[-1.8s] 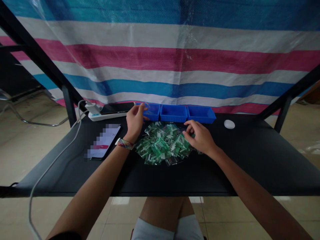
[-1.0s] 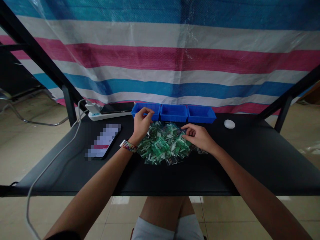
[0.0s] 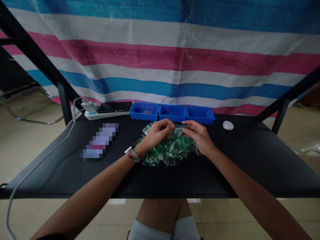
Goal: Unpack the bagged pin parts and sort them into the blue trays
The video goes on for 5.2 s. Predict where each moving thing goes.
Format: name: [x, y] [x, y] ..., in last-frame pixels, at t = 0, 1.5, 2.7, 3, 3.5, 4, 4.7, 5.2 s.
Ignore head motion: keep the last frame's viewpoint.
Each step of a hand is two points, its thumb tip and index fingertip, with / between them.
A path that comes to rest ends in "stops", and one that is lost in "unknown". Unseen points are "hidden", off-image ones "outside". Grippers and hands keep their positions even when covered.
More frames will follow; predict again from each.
small clear bag of green pin parts: [178, 127] [179, 126] [181, 125] [192, 115] stops
small clear bag of green pin parts: hidden hidden hidden hidden hidden [194, 138] [178, 129] [179, 128]
left hand: [176, 127]/[174, 130] [175, 129]/[167, 136] [178, 130]/[176, 128] [174, 125]/[173, 127] [172, 126]/[172, 127] [173, 129]/[173, 129] [177, 131]/[172, 134] [178, 131]/[173, 130]
right hand: [182, 129]/[182, 124] [183, 129]/[183, 128] [183, 128]/[183, 129] [192, 120]/[192, 121] [193, 127]/[192, 125] [195, 137]/[193, 135] [182, 131]/[183, 127] [182, 130]/[184, 130]

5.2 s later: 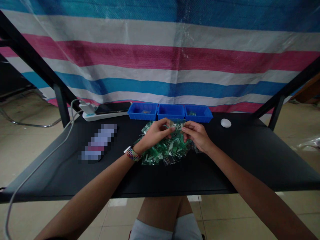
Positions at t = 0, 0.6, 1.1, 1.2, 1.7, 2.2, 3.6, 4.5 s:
small clear bag of green pin parts: [177, 127] [176, 127] [176, 126] [177, 125] [176, 125] [177, 125] [193, 114] [193, 114]
small clear bag of green pin parts: hidden hidden hidden hidden hidden hidden [182, 137] [178, 127]
left hand: [176, 129]/[172, 129] [177, 132]/[173, 130] [177, 131]/[172, 131] [176, 128]/[171, 132] [174, 125]/[171, 130] [176, 127]/[173, 129] [170, 124]/[170, 124] [176, 129]/[171, 133]
right hand: [181, 129]/[183, 129] [180, 130]/[183, 131] [180, 129]/[180, 128] [182, 128]/[182, 127] [185, 128]/[180, 119] [180, 129]/[180, 125] [180, 136]/[184, 135] [181, 130]/[183, 131]

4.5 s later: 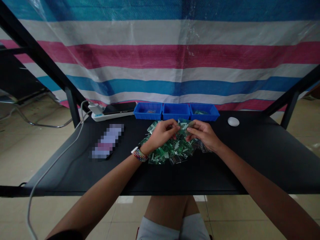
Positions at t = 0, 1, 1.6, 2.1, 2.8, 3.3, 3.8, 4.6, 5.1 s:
small clear bag of green pin parts: [184, 126] [182, 128] [188, 125] [186, 126] [183, 123] [206, 106] [204, 112] stops
small clear bag of dark pin parts: hidden hidden hidden hidden hidden hidden hidden [194, 134] [184, 133]
left hand: [182, 128]/[177, 132] [178, 127]/[174, 132] [185, 130]/[180, 129] [181, 122]/[178, 138] [182, 125]/[179, 130] [178, 126]/[181, 127] [178, 128]/[180, 129] [177, 130]/[180, 130] [185, 131]/[183, 136]
right hand: [187, 129]/[188, 130] [189, 131]/[186, 123] [187, 129]/[188, 128] [188, 130]/[188, 130] [188, 127]/[186, 125] [204, 113]/[205, 110] [197, 124]/[197, 125] [193, 132]/[193, 132] [185, 135]/[187, 135]

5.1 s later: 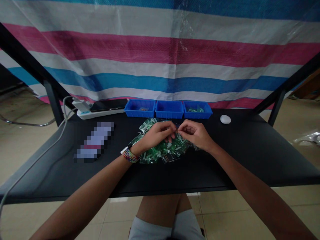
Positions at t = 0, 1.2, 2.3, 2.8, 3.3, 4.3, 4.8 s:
small clear bag of dark pin parts: [177, 131] [177, 127] [179, 121] hidden hidden hidden hidden
small clear bag of dark pin parts: hidden hidden hidden hidden [179, 128] [174, 124] [173, 122]
left hand: [178, 130]/[176, 135] [174, 127]/[171, 130] [171, 127]/[170, 127] [169, 128]/[170, 127] [169, 128]/[171, 127] [170, 124]/[170, 124] [170, 123]/[168, 122]
right hand: [178, 133]/[179, 133] [181, 126]/[184, 126] [185, 121]/[188, 122] [182, 117]/[180, 118] [183, 127]/[182, 127] [178, 122]/[179, 124] [178, 121]/[180, 123]

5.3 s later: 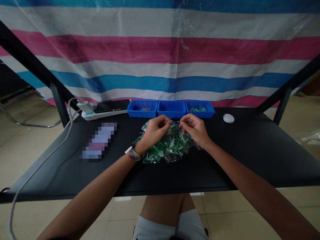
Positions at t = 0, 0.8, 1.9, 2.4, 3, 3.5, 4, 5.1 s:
small clear bag of dark pin parts: [175, 123] [180, 114] hidden hidden hidden hidden hidden hidden
left hand: [173, 123]/[170, 126] [170, 124]/[170, 121] [162, 125]/[166, 121] [163, 126]/[167, 119] [165, 128]/[170, 121] [164, 128]/[168, 121] [170, 122]/[170, 127] [169, 121]/[169, 124]
right hand: [179, 123]/[182, 122] [183, 115]/[185, 116] [178, 129]/[173, 130] [178, 128]/[173, 128] [178, 124]/[174, 126] [184, 122]/[181, 122] [179, 122]/[179, 119] [179, 121]/[179, 123]

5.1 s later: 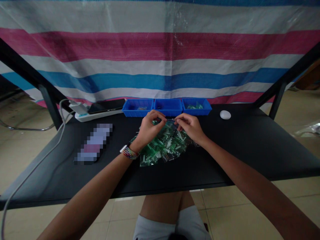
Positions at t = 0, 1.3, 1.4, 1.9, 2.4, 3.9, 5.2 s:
small clear bag of dark pin parts: [170, 121] [171, 122] [172, 123] [170, 106] hidden hidden hidden
left hand: [166, 120]/[165, 123] [167, 121]/[166, 122] [167, 122]/[166, 122] [157, 119]/[160, 118] [165, 126]/[165, 125] [171, 125]/[170, 124] [173, 126]/[171, 124]
right hand: [175, 120]/[176, 122] [175, 122]/[177, 120] [176, 121]/[178, 121] [179, 113]/[177, 107] [176, 126]/[171, 124] [174, 122]/[176, 122] [173, 124]/[174, 122]

